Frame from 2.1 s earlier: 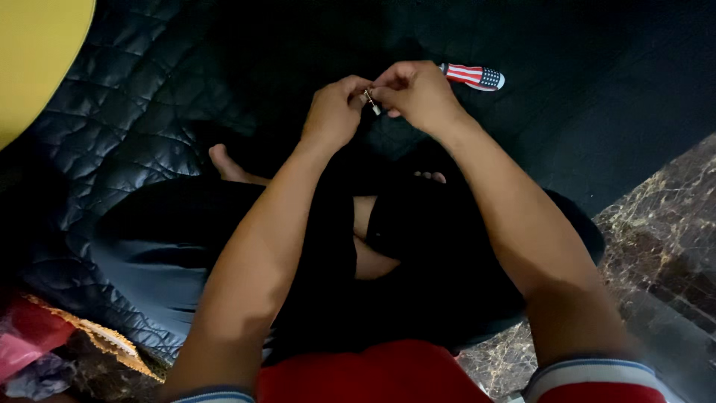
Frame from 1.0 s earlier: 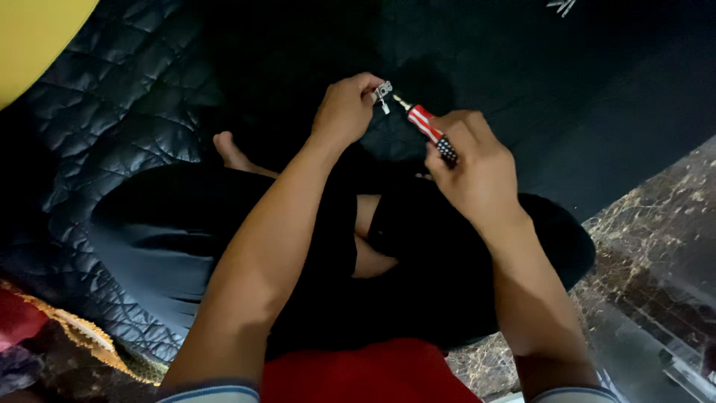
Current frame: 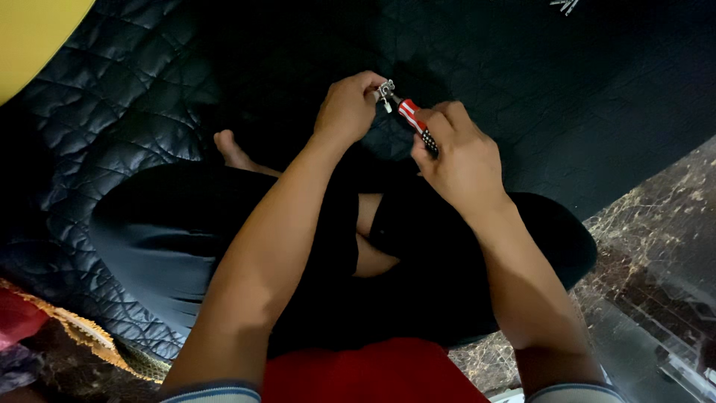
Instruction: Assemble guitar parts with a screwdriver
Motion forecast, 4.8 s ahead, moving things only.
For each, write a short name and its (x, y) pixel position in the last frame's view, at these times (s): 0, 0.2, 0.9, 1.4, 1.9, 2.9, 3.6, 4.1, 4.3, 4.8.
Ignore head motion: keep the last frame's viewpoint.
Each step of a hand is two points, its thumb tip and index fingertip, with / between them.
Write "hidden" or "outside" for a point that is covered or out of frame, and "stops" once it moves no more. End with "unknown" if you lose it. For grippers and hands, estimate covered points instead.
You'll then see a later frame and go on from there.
American flag handle screwdriver: (416, 120) (416, 120) (414, 119) (414, 115) (415, 106) (423, 94) (417, 90) stops
right hand: (420, 136)/(420, 115) (420, 135)/(420, 116) (417, 135)/(417, 115) (428, 133)/(411, 108) (406, 114)/(414, 84) (412, 102)/(421, 79) (415, 95)/(422, 74) (413, 107)/(420, 69) (412, 98)/(423, 88) (426, 102)/(421, 67)

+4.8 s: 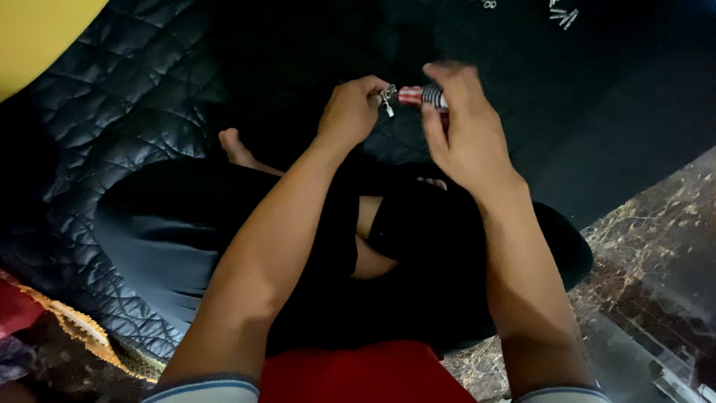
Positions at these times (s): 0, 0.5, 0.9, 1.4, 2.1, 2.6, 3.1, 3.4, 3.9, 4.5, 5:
right hand: (428, 104)/(424, 70) (422, 101)/(427, 75) (422, 111)/(425, 68) (407, 109)/(424, 86) (425, 106)/(432, 69) (413, 103)/(425, 87) (430, 110)/(425, 68) (430, 108)/(429, 65) (412, 106)/(426, 92) (421, 104)/(428, 86) (422, 119)/(427, 82)

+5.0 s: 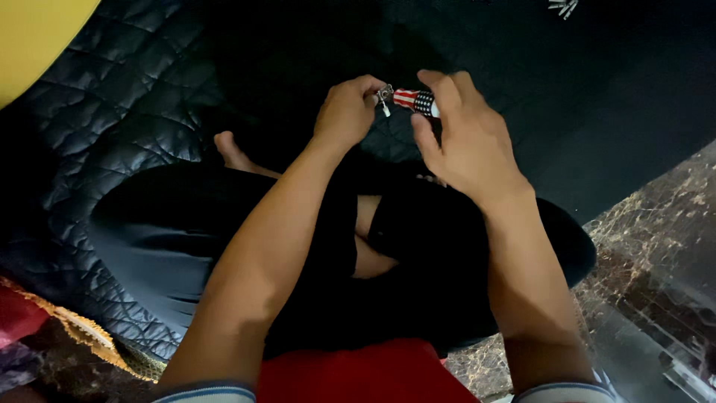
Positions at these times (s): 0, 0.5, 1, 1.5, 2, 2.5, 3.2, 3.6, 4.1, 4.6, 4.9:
metal guitar tuner plate assembly: (384, 94) (382, 106) (385, 92) (389, 88) (436, 91) (459, 62) outside outside outside (484, 65) (485, 80)
American flag handle screwdriver: (413, 101) (410, 105) (428, 95) (468, 106) (462, 105) (456, 104) (456, 104) (456, 104) (456, 104) hidden hidden
tuning peg with white knob: hidden hidden hidden hidden hidden outside outside outside (497, 90) (471, 102) (464, 102)
left hand: (369, 95)/(388, 90) (373, 106)/(390, 99) (374, 98)/(387, 88) (378, 96)/(391, 82) (423, 101)/(430, 86) (439, 93)/(449, 91) (385, 28)/(404, 8) (366, 0)/outside (424, 37)/(449, 28) (456, 86)/(465, 85) (465, 97)/(468, 95)
right hand: (417, 117)/(422, 79) (402, 114)/(428, 106) (431, 93)/(442, 82) (490, 88)/(502, 70) (459, 82)/(448, 73) (522, 41)/(503, 37) outside outside (507, 103)/(512, 81) (482, 106)/(485, 90) (474, 107)/(477, 94)

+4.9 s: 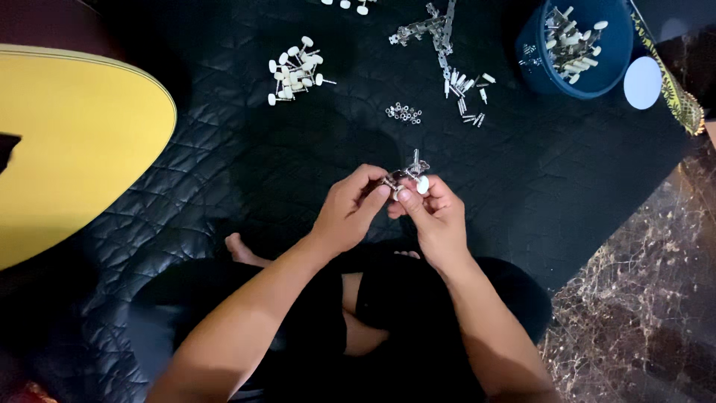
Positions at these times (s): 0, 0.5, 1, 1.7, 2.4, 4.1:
metal guitar tuner plate assembly: (403, 176) (404, 189) (404, 206) (414, 209) (408, 191) (368, 130)
tuning peg with white knob: (396, 190) (391, 192) (392, 204) (396, 209) (395, 208) (298, 121)
left hand: (388, 187)/(392, 186) (392, 195)/(391, 190) (394, 210)/(394, 200) (388, 208)/(399, 203) (384, 201)/(393, 196) (355, 152)/(371, 151)
right hand: (402, 193)/(404, 185) (395, 196)/(396, 190) (397, 210)/(401, 199) (399, 211)/(403, 203) (396, 206)/(401, 202) (317, 129)/(319, 117)

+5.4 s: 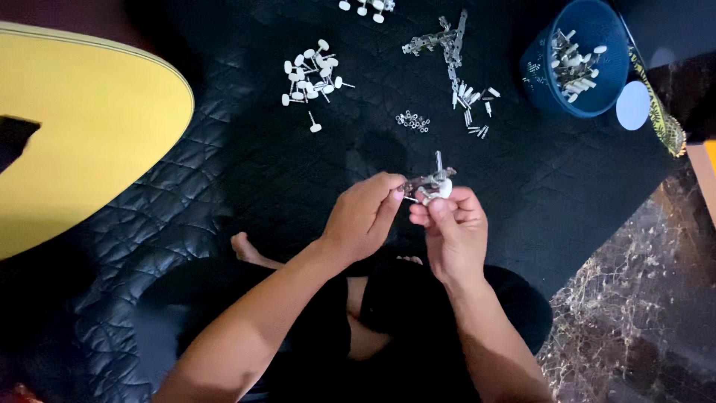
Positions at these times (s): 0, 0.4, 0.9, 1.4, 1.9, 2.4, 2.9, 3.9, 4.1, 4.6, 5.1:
metal guitar tuner plate assembly: (425, 181) (427, 193) (424, 202) (423, 210) (421, 223) (418, 209) (408, 194) (406, 186) (406, 180) (401, 171) (399, 172)
tuning peg with white knob: (416, 200) (419, 200) (409, 210) (403, 215) (398, 223) (408, 218) (404, 214) (399, 210) (402, 205) (406, 195) (400, 199)
left hand: (398, 190)/(408, 190) (404, 200)/(413, 198) (402, 205)/(412, 203) (407, 211)/(412, 207) (410, 222)/(407, 210) (406, 209)/(408, 217) (392, 193)/(394, 230) (392, 193)/(387, 217) (391, 189)/(392, 214) (387, 195)/(390, 218) (389, 182)/(393, 202)
right hand: (434, 200)/(439, 194) (421, 202)/(428, 199) (412, 208)/(414, 203) (408, 214)/(412, 204) (397, 225)/(403, 206) (413, 222)/(423, 209) (405, 221)/(413, 208) (395, 214)/(399, 200) (399, 211)/(402, 197) (406, 203)/(408, 187) (395, 215)/(405, 189)

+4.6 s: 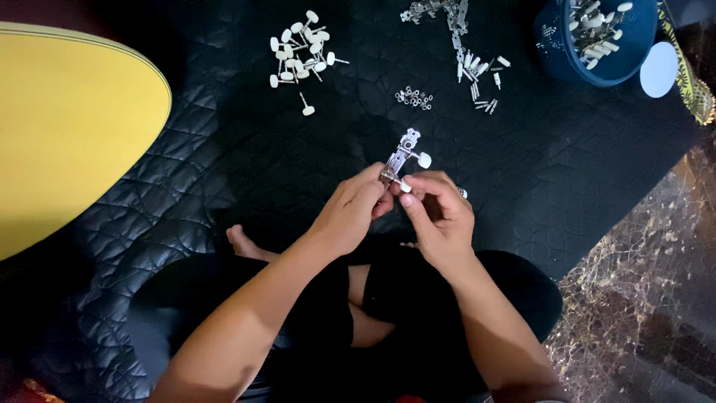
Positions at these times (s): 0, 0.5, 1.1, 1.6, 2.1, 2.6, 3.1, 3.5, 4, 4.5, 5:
metal guitar tuner plate assembly: (397, 159) (395, 161) (337, 123) (337, 120) (345, 123) (371, 144) (401, 171) (411, 179) (405, 164) (368, 167) (371, 171)
tuning peg with white knob: (403, 186) (396, 190) (355, 138) (354, 140) (356, 145) (375, 168) (396, 200) (405, 207) (398, 190) (366, 183) (368, 186)
small metal string post: (491, 106) (491, 106) (491, 106) (491, 106) (479, 102) (477, 101) (407, 212) hidden hidden hidden hidden
left hand: (382, 186)/(386, 211) (384, 172)/(389, 193) (340, 132)/(356, 152) (336, 138)/(349, 145) (342, 141)/(353, 153) (365, 155)/(375, 176) (382, 180)/(404, 162) (393, 188)/(418, 170) (386, 174)/(402, 170) (362, 177)/(366, 179) (364, 175)/(370, 176)
right hand: (403, 195)/(405, 177) (392, 207)/(402, 179) (389, 172)/(393, 149) (431, 142)/(447, 120) (482, 125)/(481, 111) (471, 114)/(469, 109) (416, 190)/(413, 179) (411, 188)/(415, 183) (401, 175)/(407, 170) (379, 242)/(378, 241) (449, 271)/(447, 275)

